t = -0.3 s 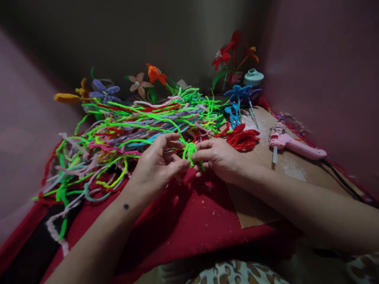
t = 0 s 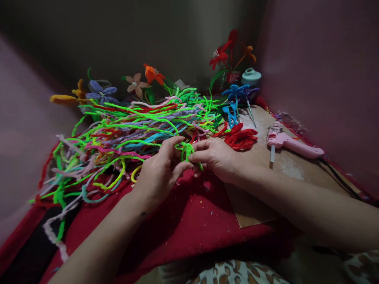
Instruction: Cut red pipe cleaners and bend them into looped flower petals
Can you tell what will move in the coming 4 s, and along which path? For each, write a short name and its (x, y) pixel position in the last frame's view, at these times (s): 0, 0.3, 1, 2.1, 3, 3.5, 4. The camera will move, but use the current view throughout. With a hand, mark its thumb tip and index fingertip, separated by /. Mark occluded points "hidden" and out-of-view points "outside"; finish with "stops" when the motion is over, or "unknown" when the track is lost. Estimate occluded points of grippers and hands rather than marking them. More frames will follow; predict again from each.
looped neon green pipe cleaner: (187, 152) (185, 154) (192, 148) (191, 151) (184, 145) (183, 151) (182, 153)
left hand: (191, 164)/(185, 141) (191, 166)/(183, 139) (190, 163)/(191, 140) (193, 160)/(189, 163) (186, 158)/(182, 158) (184, 165)/(182, 161) (185, 165)/(181, 162)
right hand: (189, 162)/(192, 163) (187, 165)/(191, 166) (187, 147)/(192, 147) (185, 150)/(194, 153) (185, 149)/(189, 150) (192, 155)/(188, 158) (190, 158)/(187, 164)

